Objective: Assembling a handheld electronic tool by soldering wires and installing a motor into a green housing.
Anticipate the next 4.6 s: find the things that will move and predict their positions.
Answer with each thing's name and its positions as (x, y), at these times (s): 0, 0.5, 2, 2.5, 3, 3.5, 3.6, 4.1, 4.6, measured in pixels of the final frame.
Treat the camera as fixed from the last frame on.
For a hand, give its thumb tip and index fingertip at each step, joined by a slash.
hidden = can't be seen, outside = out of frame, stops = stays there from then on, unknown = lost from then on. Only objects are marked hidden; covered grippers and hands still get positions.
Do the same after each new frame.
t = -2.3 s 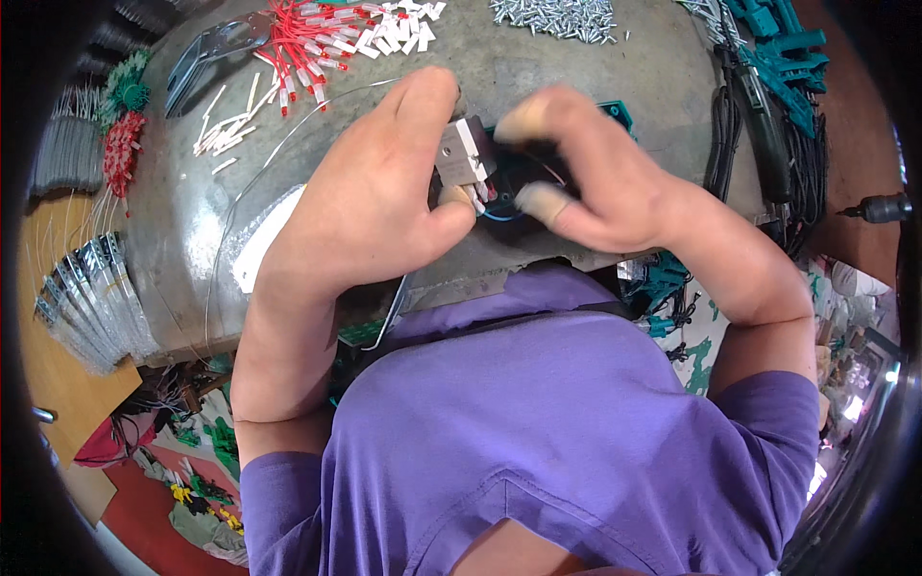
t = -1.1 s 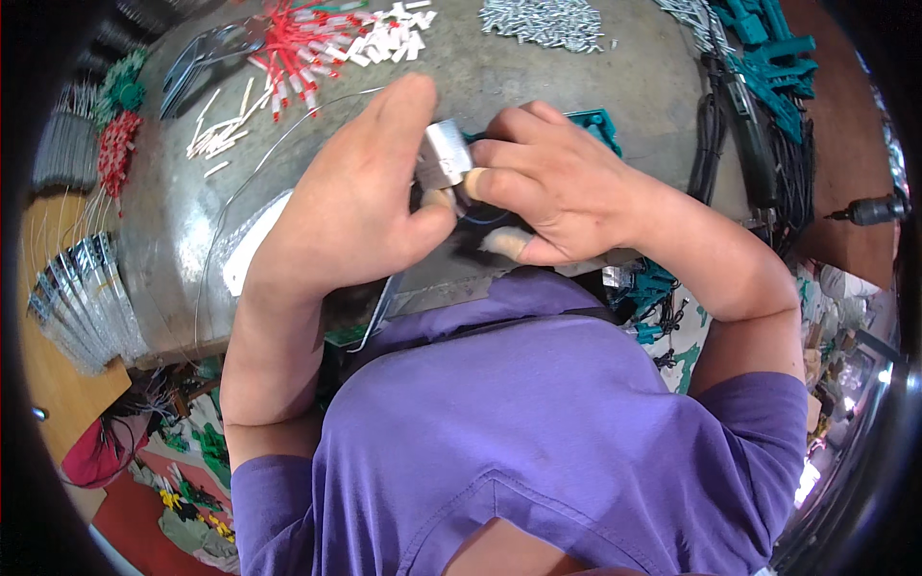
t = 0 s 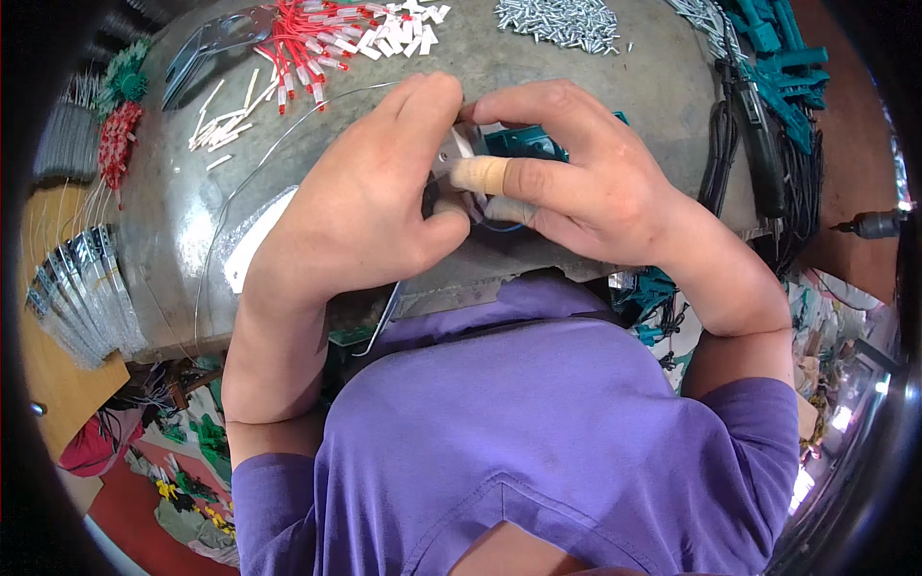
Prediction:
square metal and ceramic thermostat switch: (455, 156) (470, 161) (477, 169) (483, 187) (475, 184) (468, 183) (465, 199) (469, 206) (470, 210)
teal tool body with wrapped heating plate: (501, 145) (513, 155) (470, 214) (459, 220) (502, 212) (500, 183) (499, 191) stops
left hand: (444, 192)/(452, 123) (443, 195)/(451, 94) (422, 191)/(445, 107) (450, 231)/(467, 134) (464, 212)/(477, 126) (458, 212)/(469, 154) (461, 229)/(470, 165) (476, 237)/(500, 173) (455, 234)/(482, 185)
right hand: (509, 200)/(485, 168) (505, 195)/(502, 179) (509, 201)/(501, 173) (511, 206)/(500, 165) (511, 192)/(503, 162) (603, 242)/(611, 217) (609, 217)/(612, 190) (581, 148)/(566, 134) (579, 172)/(577, 162)

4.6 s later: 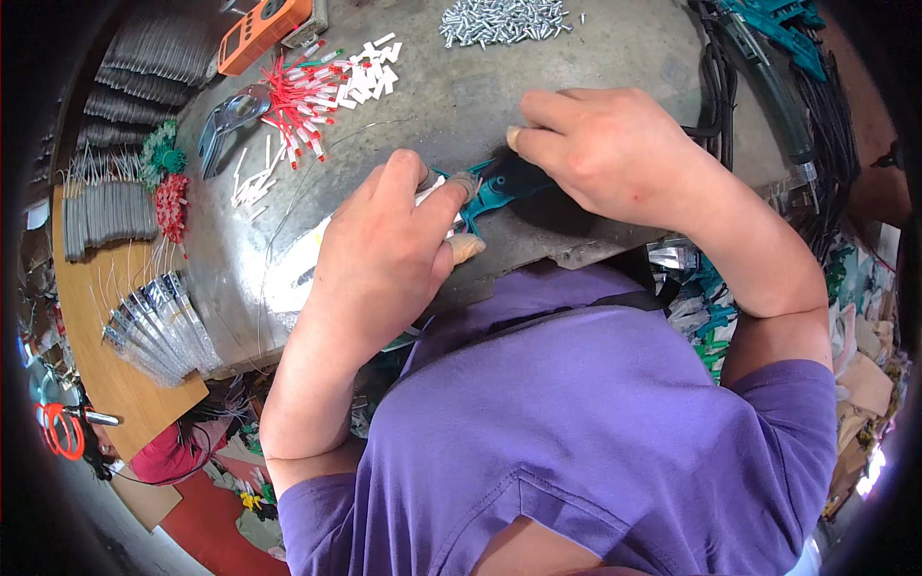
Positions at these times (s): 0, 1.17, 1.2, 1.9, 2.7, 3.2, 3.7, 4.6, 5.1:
square metal and ceramic thermostat switch: (452, 219) (430, 198) (429, 200) (437, 186) (435, 200) (427, 202) (418, 202) (419, 205) (421, 209)
teal tool body with wrapped heating plate: (483, 194) (479, 194) (477, 196) (471, 214) (466, 221) (475, 197) (466, 201) (469, 205) (471, 207)
black power cord: (716, 89) (717, 55) (717, 56) (698, 91) (772, 71) (815, 62) stops
left hand: (446, 242)/(456, 196) (444, 251)/(450, 197) (440, 251)/(446, 198) (452, 239)/(457, 188) (462, 255)/(460, 212) (448, 251)/(450, 209) (453, 258)/(447, 211) (451, 262)/(448, 209) (453, 264)/(451, 217)
right hand: (551, 161)/(549, 151) (635, 150)/(617, 131) (634, 151)/(619, 132) (537, 212)/(521, 186) (487, 174)/(472, 149) (533, 10)/outside outside unknown

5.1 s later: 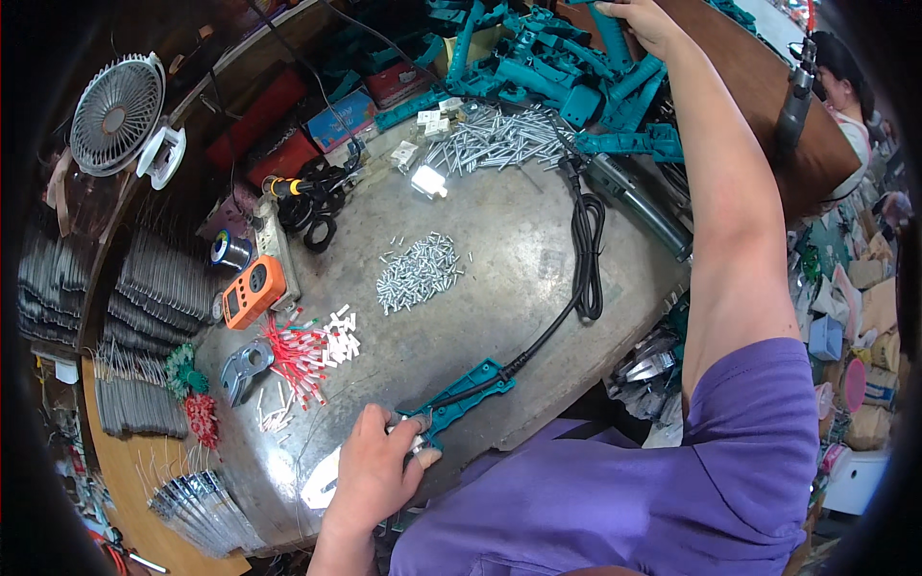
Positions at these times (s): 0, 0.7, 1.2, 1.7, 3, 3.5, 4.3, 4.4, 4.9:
teal tool body with wrapped heating plate: (432, 418) (428, 416) (418, 420) (398, 463) (418, 456) (417, 447) (377, 450) stops
teal housing cover: (611, 32) (596, 280) (554, 333) (443, 424) (435, 409) (447, 389) (437, 401) stops
left hand: (431, 457)/(420, 428) (423, 447)/(418, 419) (434, 444)/(423, 415) (411, 431)/(408, 413) (434, 457)/(405, 401) (450, 444)/(410, 387) (384, 289)/(365, 260) (380, 288)/(362, 265) (396, 430)/(371, 398)
right hand: (600, 9)/(591, 1) (556, 336)/(541, 307) (511, 370)/(492, 315) (470, 422)/(442, 383) (461, 391)/(454, 380) (474, 237)/(460, 227) (459, 332)/(436, 325) (476, 410)/(455, 404) (468, 406)/(445, 408)

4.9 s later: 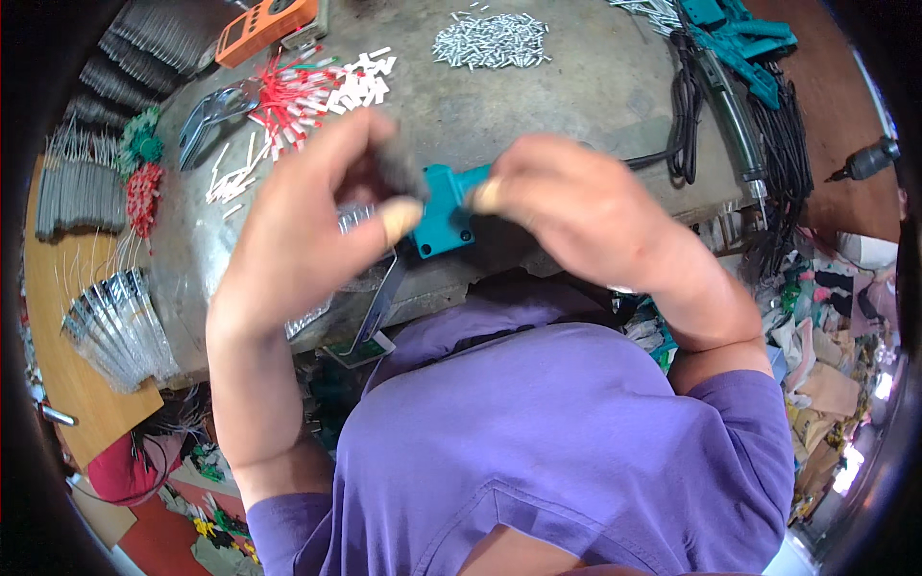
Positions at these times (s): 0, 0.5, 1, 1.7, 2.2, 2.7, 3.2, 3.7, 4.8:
teal tool body with wrapped heating plate: (392, 245) (386, 199) (419, 239) (392, 223) (392, 223) (392, 223) (392, 223) (392, 223) (384, 267)
teal housing cover: (464, 194) (496, 191) (496, 187) (493, 192) (493, 192) (493, 192) (493, 192) (493, 192) (488, 200)
long silver screw: hidden hidden hidden hidden hidden (636, 9) (538, 112) (520, 131) hidden
left hand: (416, 204)/(397, 148) (420, 260)/(416, 216) (431, 257)/(435, 210) (436, 62)/(448, 37) (428, 65)/(454, 35) (410, 170)/(410, 106) (420, 176)/(419, 119) (524, 94)/(501, 35) (547, 133)/(535, 133)
right hand: (524, 203)/(501, 191) (583, 79)/(567, 45) (597, 93)/(586, 44) (596, 211)/(590, 194) (644, 15)/outside outside (547, 100)/(537, 16) (537, 108)/(527, 25) (522, 225)/(483, 204)

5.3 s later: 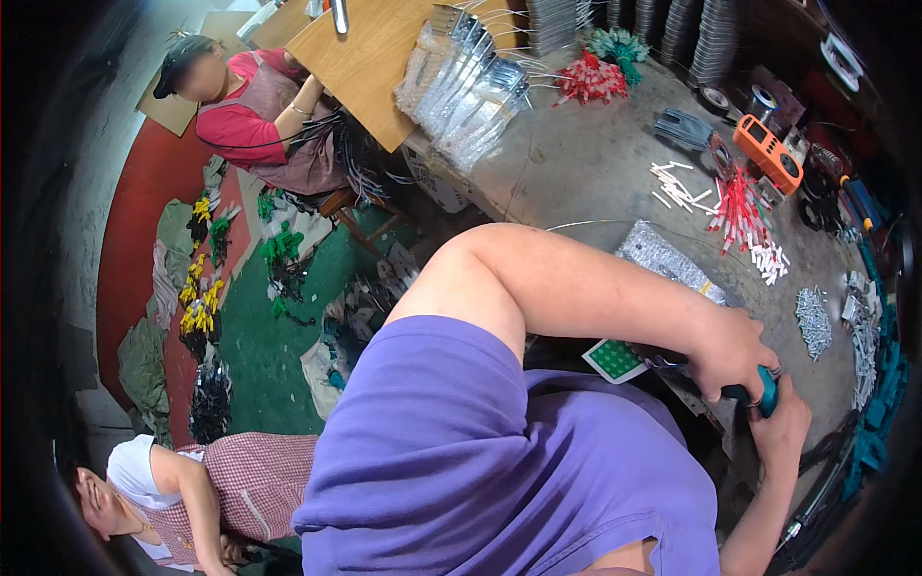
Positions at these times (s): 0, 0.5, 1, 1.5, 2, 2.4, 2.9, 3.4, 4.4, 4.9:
teal tool body with wrapped heating plate: (730, 386) (743, 396) (753, 385) (743, 382) (742, 381) (742, 383) (743, 385) (745, 387) (741, 390) (738, 398)
teal housing cover: (764, 390) (770, 406) (765, 394) (762, 396) (761, 394) (761, 396) (760, 392) (745, 382) (758, 386) (765, 399)
dark green electric screwdriver: (818, 511) (818, 511) hidden (849, 466) (852, 457) (855, 449) (863, 417) (841, 424) (813, 406) (841, 423)
left hand: (712, 408)/(746, 405) (723, 406)/(745, 412) (717, 392)/(774, 372) (706, 385)/(756, 375) (706, 386)/(754, 374) (706, 388)/(755, 375) (710, 390)/(757, 374) (718, 392)/(745, 373) (724, 396)/(752, 374) (728, 402)/(764, 388)
right hand: (757, 405)/(778, 387) (824, 469)/(842, 461) unknown

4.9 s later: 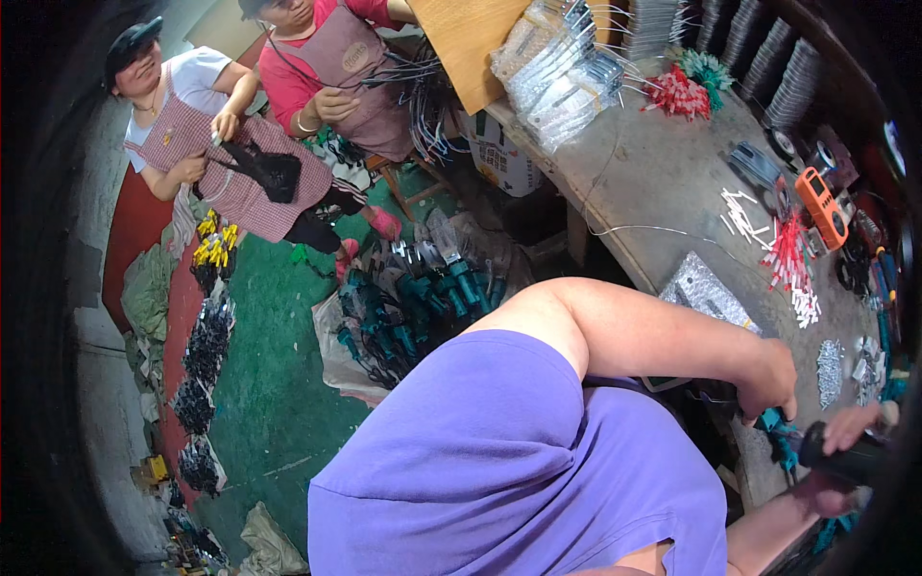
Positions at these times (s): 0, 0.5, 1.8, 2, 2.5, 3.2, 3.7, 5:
teal tool body with wrapped heating plate: (761, 422) (770, 432) (745, 366) (747, 367) (749, 366) (743, 362) (735, 361) (749, 375)
teal housing cover: (778, 431) (792, 446) (768, 405) (771, 404) (772, 403) (766, 403) (761, 408) (775, 408)
dark green electric screwdriver: (850, 454) (833, 493) (800, 478) (800, 481) (801, 483) (815, 473) (821, 458) (869, 345)
left hand: (745, 427)/(778, 421) (749, 431)/(769, 442) (728, 380)/(754, 331) (731, 385)/(756, 334) (732, 381)/(764, 332) (716, 371)/(765, 326) (701, 370)/(749, 327) (719, 377)/(773, 338)

